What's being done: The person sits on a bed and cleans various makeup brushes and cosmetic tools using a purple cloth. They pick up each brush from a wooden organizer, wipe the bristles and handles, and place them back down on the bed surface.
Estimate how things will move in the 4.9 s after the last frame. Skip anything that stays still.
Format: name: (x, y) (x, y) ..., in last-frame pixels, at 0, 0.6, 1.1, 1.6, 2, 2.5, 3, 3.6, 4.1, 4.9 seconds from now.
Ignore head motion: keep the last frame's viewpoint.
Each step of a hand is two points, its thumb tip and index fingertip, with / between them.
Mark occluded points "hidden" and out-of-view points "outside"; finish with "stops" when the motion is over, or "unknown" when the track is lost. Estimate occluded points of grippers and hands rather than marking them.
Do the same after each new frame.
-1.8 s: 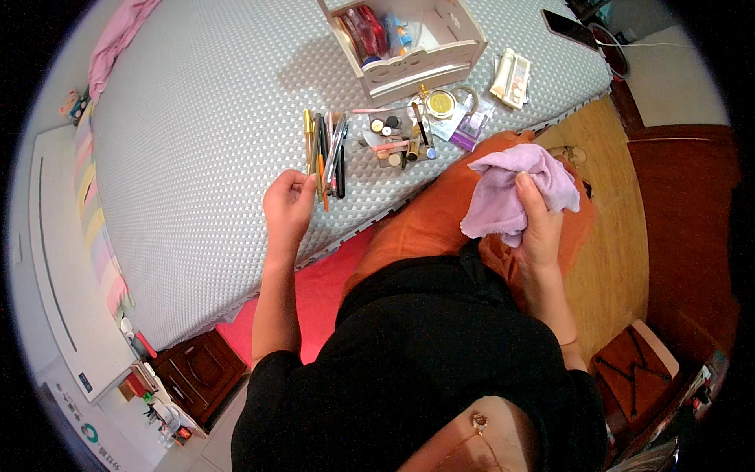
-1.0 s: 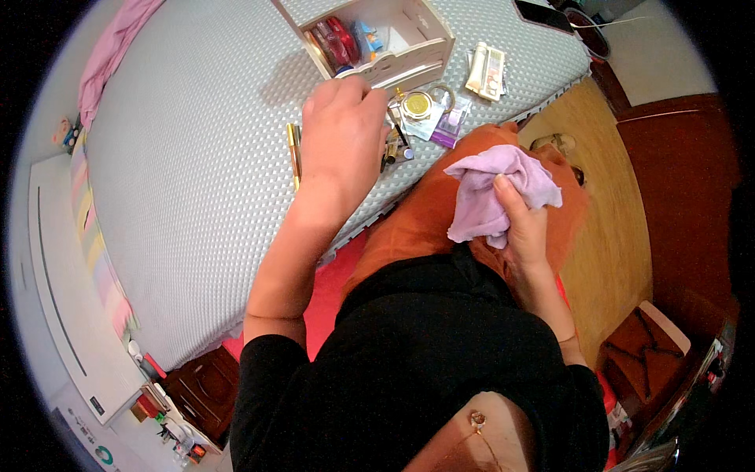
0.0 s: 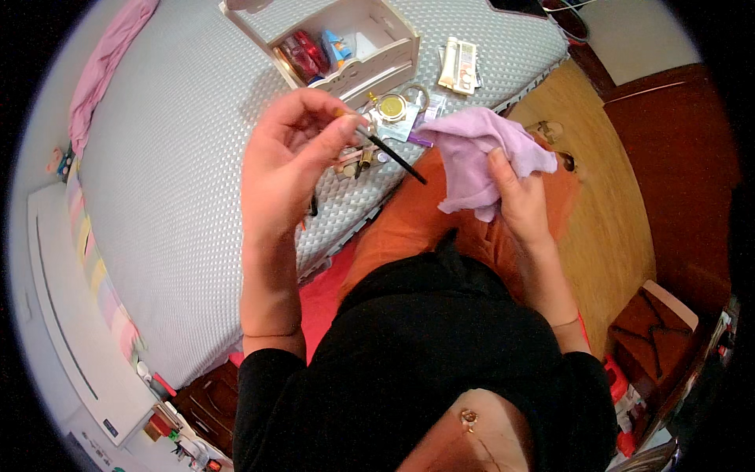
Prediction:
purple cloth: (481, 156) (463, 195) (488, 172) (466, 192) (479, 188) (490, 174) (506, 159) (469, 181) stops
black-handled makeup brush: (387, 151) (430, 156) (428, 158) (430, 149) (440, 136) (456, 165) (463, 174) (282, 166) stops
left hand: (349, 120)/(345, 112) (428, 140)/(420, 128) (408, 111)/(402, 106) (426, 124)/(415, 116) (447, 152)/(449, 153) (453, 181)/(455, 178) (449, 193)/(452, 190) (284, 185)/(277, 182) (293, 170)/(275, 167) (384, 166)/(374, 155)
right hand: (488, 153)/(480, 129) (434, 203)/(437, 183) (487, 171)/(479, 150) (438, 204)/(440, 177) (456, 184)/(462, 158) (451, 177)/(461, 142) (482, 154)/(490, 133) (466, 174)/(464, 150) (467, 176)/(467, 152) (461, 182)/(460, 157)

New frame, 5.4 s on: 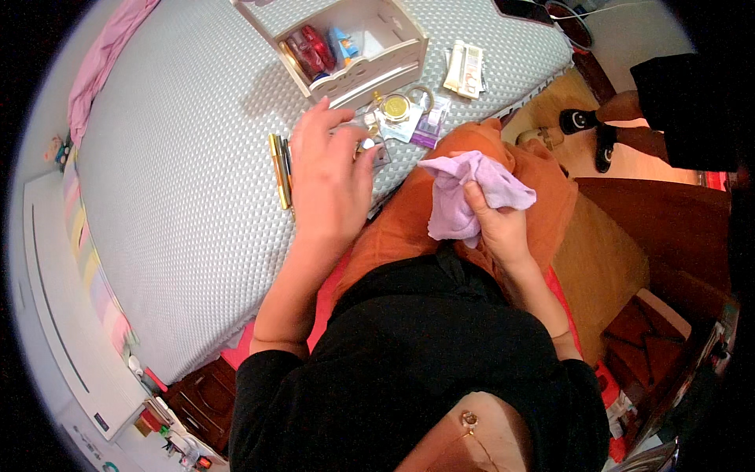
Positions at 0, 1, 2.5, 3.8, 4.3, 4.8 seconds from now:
purple cloth: (472, 190) (467, 195) (510, 187) (490, 180) (527, 160) (484, 188)
light blue eyebrow razor: hidden (427, 172) (438, 198) (451, 207) (468, 190) (452, 209)
left hand: (364, 151)/(361, 136) (423, 148)/(420, 134) (450, 201)/(451, 184) (454, 204)/(469, 183) (458, 208)/(471, 178) (451, 205)/(468, 196)
right hand: (463, 185)/(460, 162) (425, 211)/(431, 176) (495, 180)/(498, 147) (469, 183)/(487, 143) (542, 140)/(534, 125) (471, 190)/(481, 147)

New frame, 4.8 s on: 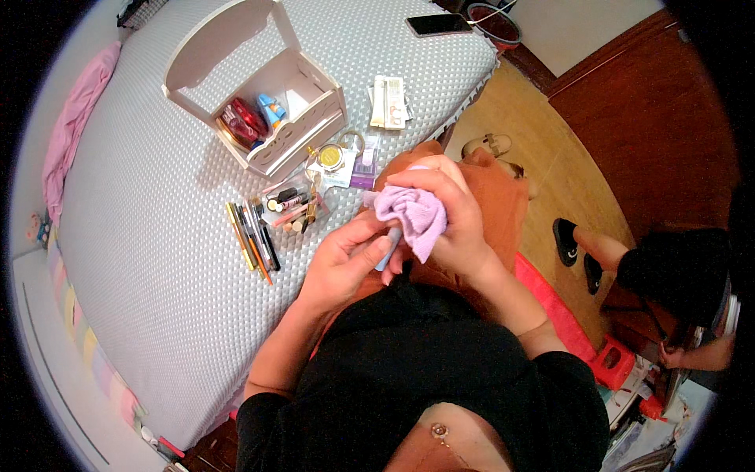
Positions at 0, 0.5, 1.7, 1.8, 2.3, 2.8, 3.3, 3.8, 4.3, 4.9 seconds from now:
purple cloth: (412, 217) (448, 179) (406, 216) (407, 216) (410, 214) (409, 220) (412, 223) (404, 211) (421, 207) (428, 186)
light blue eyebrow razor: (392, 242) (393, 215) (212, 229) (222, 231) hidden hidden hidden (231, 240) stops
black, blue and white cosmetic tube: (288, 195) (288, 195) (288, 195) (288, 195) (288, 195) (288, 195) (281, 190) (385, 192) (391, 219) (385, 202)
left hand: (385, 240)/(402, 227) (394, 243)/(389, 201) (221, 248)/(211, 239) (230, 247)/(221, 238) (251, 218)/(244, 205) (289, 205)/(275, 195) (276, 200)/(266, 189) (359, 229)/(356, 203) (379, 243)/(375, 222) (369, 230)/(381, 207)
right hand: (402, 221)/(398, 181) (460, 158)/(446, 132) (400, 205)/(402, 169) (399, 209)/(400, 170) (401, 207)/(404, 170) (399, 213)/(401, 179) (403, 216)/(406, 179) (429, 202)/(399, 154) (394, 208)/(396, 186) (451, 161)/(431, 141)

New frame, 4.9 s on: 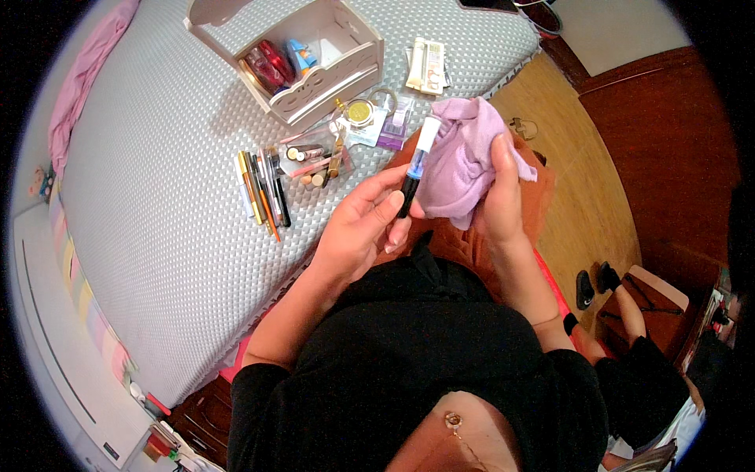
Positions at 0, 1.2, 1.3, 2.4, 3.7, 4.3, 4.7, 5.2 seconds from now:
purple cloth: (466, 156) (448, 144) (450, 144) (434, 199) (433, 196) (442, 199) (436, 178) (432, 191)
black, blue and white cosmetic tube: (416, 166) (413, 171) (414, 171) (413, 171) hidden hidden (237, 196) (237, 196)
cow-print cosmetic pen: (309, 155) (309, 155) (309, 155) (309, 155) (309, 155) (267, 150) (422, 143) (427, 154)
left hand: (399, 193)/(411, 171) (389, 190)/(417, 180) (391, 190)/(418, 180) (406, 188)/(415, 174) (249, 180)/(241, 170) (257, 173)/(246, 161) (384, 197)/(380, 181) (392, 206)/(394, 189)
right hand: (496, 133)/(474, 110) (437, 163)/(438, 132) (440, 159)/(442, 127) (410, 198)/(423, 136) (426, 178)/(419, 151) (436, 177)/(426, 155) (429, 174)/(421, 132) (398, 196)/(411, 152)

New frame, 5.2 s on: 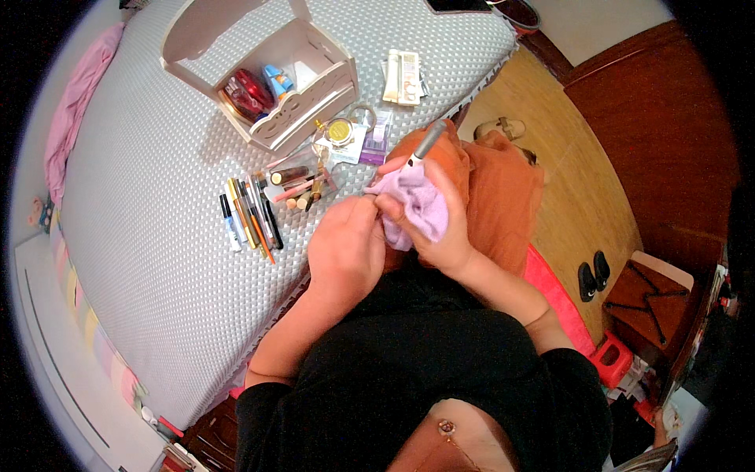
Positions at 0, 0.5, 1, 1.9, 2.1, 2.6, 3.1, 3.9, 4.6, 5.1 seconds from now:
purple cloth: (413, 205) (445, 175) (419, 202) (417, 209) (445, 177) (435, 193) (446, 203) (448, 168) (409, 208) (415, 211)
cow-print cosmetic pen: (409, 166) (411, 194) (407, 180) (408, 176) (409, 193) (403, 199) (375, 178) (396, 233) (226, 207) (228, 210)
left hand: (376, 222)/(377, 206) (396, 237)/(394, 229) (388, 232)/(386, 226) (378, 217)/(389, 238) (386, 228)/(389, 251) (380, 223)/(384, 238) (349, 175)/(358, 169) (377, 254)/(377, 246) (233, 221)/(223, 219) (292, 178)/(269, 173)
right hand: (380, 213)/(390, 168) (419, 161)/(423, 143) (392, 197)/(398, 173) (389, 211)/(397, 181) (417, 169)/(424, 149) (414, 186)/(419, 169) (427, 193)/(432, 175) (441, 147)/(448, 108) (396, 197)/(394, 166) (399, 203)/(397, 173)

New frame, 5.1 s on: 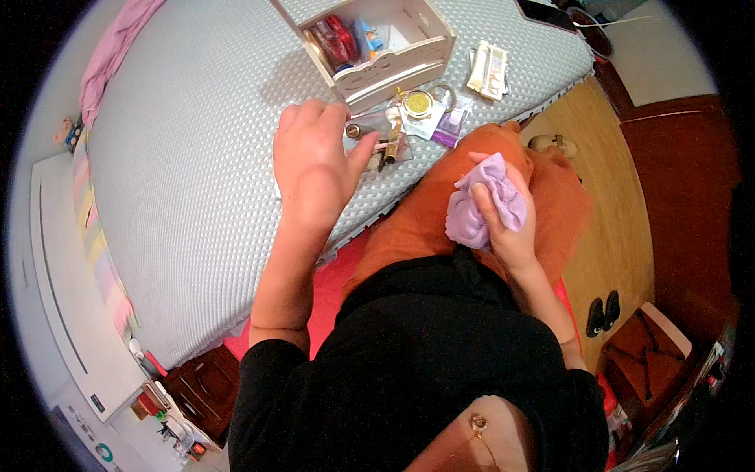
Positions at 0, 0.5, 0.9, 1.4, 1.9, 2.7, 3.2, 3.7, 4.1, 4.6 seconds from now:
purple cloth: (485, 201) (491, 198) (499, 187) (513, 188) (500, 194) (525, 203) (509, 211) (536, 175) (529, 189) (517, 182)
dark red mottled mascara tube: (356, 130) (350, 121) (486, 152) (483, 181) (486, 175) (481, 186) (453, 172) (473, 177) (474, 199) (275, 150)
left hand: (368, 135)/(346, 124) (326, 129)/(315, 123) (445, 184)/(445, 162) (456, 212)/(460, 189) (449, 204)/(458, 195) (442, 199)/(451, 182) (451, 167)/(449, 141) (467, 200)/(472, 172) (468, 223)/(477, 198) (284, 167)/(278, 156)
right hand: (473, 189)/(474, 159) (482, 185)/(481, 159) (512, 190)/(507, 125) (494, 173)/(510, 149) (475, 191)/(492, 157) (551, 159)/(521, 156) (496, 200)/(496, 179) (519, 189)/(530, 143) (502, 187)/(519, 153) (529, 164)/(511, 154)

